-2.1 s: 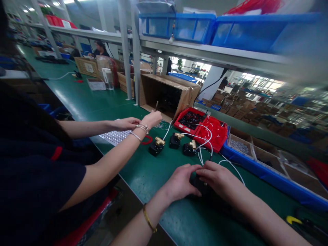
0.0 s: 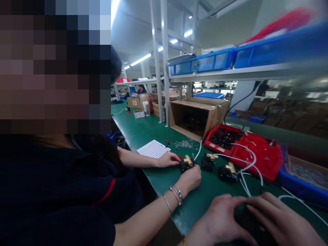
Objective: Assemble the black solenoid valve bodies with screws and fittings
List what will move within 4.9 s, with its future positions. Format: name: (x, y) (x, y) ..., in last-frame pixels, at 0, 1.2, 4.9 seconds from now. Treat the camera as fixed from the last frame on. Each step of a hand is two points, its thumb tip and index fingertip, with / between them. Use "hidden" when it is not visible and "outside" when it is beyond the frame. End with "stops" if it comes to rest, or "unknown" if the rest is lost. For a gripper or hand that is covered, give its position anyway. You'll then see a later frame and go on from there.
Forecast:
black solenoid valve body: (249, 222) (246, 218) (267, 222)
left hand: outside/(251, 206) (255, 245)/(251, 208) unknown

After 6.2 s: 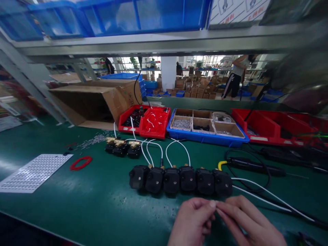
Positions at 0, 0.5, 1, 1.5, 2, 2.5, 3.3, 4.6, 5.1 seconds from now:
left hand: (218, 201)/(212, 211) (221, 207)/(215, 216) unknown
right hand: (219, 213)/(213, 207) (225, 211)/(219, 213) (231, 204)/(227, 207) (222, 182)/(219, 184) (222, 180)/(220, 185) (222, 181)/(222, 183) (221, 181)/(217, 180) (232, 192)/(233, 197) (233, 199)/(233, 201)

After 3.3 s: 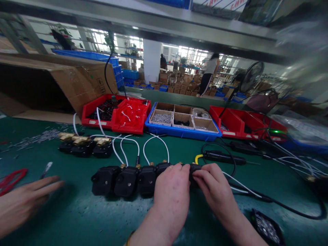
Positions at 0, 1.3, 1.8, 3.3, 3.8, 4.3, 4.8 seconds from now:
left hand: (184, 179)/(189, 170) (204, 191)/(205, 192) (207, 190)/(202, 195) (193, 191)/(200, 195) (195, 195)/(197, 202) (184, 180)/(191, 168) (186, 175)/(191, 172)
right hand: (198, 176)/(194, 176) (207, 187)/(207, 192) (207, 195)/(207, 197) (198, 191)/(197, 194) (199, 194)/(201, 196) (200, 178)/(197, 181) (199, 177)/(193, 180)

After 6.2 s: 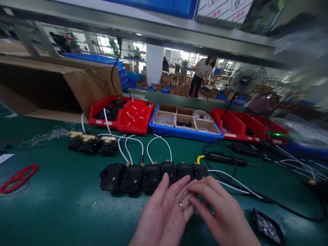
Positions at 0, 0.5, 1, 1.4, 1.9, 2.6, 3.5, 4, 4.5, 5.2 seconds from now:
small black tray of screws: (268, 227) (268, 227) (268, 227) (268, 227) (268, 227) (268, 227) (259, 222) (264, 230) (221, 234) (176, 217)
left hand: (165, 173)/(195, 175) (165, 179)/(191, 180) (165, 180)/(188, 179) (165, 181)/(189, 180) (168, 185)/(189, 183) (181, 196)/(187, 194) (172, 212)/(178, 200) (268, 215)/(267, 206) (216, 226)/(221, 200) (177, 241)/(176, 204)
right hand: (193, 197)/(186, 196) (190, 203)/(187, 208) (188, 200)/(183, 205) (186, 202)/(182, 209) (186, 206)/(182, 213) (187, 196)/(185, 202) (254, 202)/(251, 196) (264, 236)/(261, 220) (216, 236)/(214, 217) (185, 216)/(181, 219)

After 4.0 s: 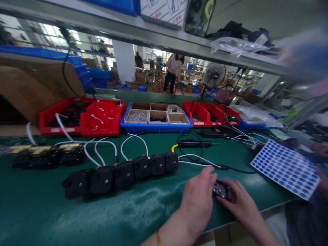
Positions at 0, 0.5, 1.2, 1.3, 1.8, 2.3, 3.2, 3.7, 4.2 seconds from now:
small black tray of screws: (221, 190) (186, 203) (149, 203) (150, 204) (151, 196) stops
left hand: (214, 176)/(216, 171) (181, 196)/(185, 177) (152, 220)/(151, 191) (153, 221)/(153, 192) (155, 214)/(151, 187) stops
right hand: (221, 194)/(219, 184) (185, 205)/(182, 191) (158, 198)/(155, 202) (158, 199)/(155, 204) (157, 180)/(156, 184) (155, 164)/(153, 166) (155, 163)/(154, 166) (157, 161)/(156, 161) (162, 167)/(160, 167)

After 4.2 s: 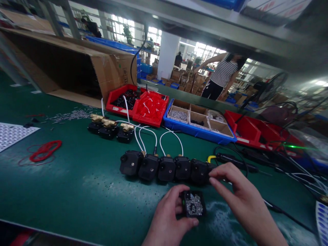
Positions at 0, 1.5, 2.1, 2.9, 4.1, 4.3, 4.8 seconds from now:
small black tray of screws: (194, 204) (179, 200) (178, 202) (177, 202) (163, 201) stops
left hand: (193, 227)/(190, 191) (179, 224)/(175, 188) (179, 225)/(175, 189) (179, 227)/(175, 189) (161, 224)/(159, 187) stops
right hand: (212, 178)/(209, 177) (184, 172)/(182, 174) (182, 166)/(182, 168) (189, 200)/(182, 202) (165, 170)/(164, 174) (165, 169)/(164, 174) (167, 166)/(168, 168)

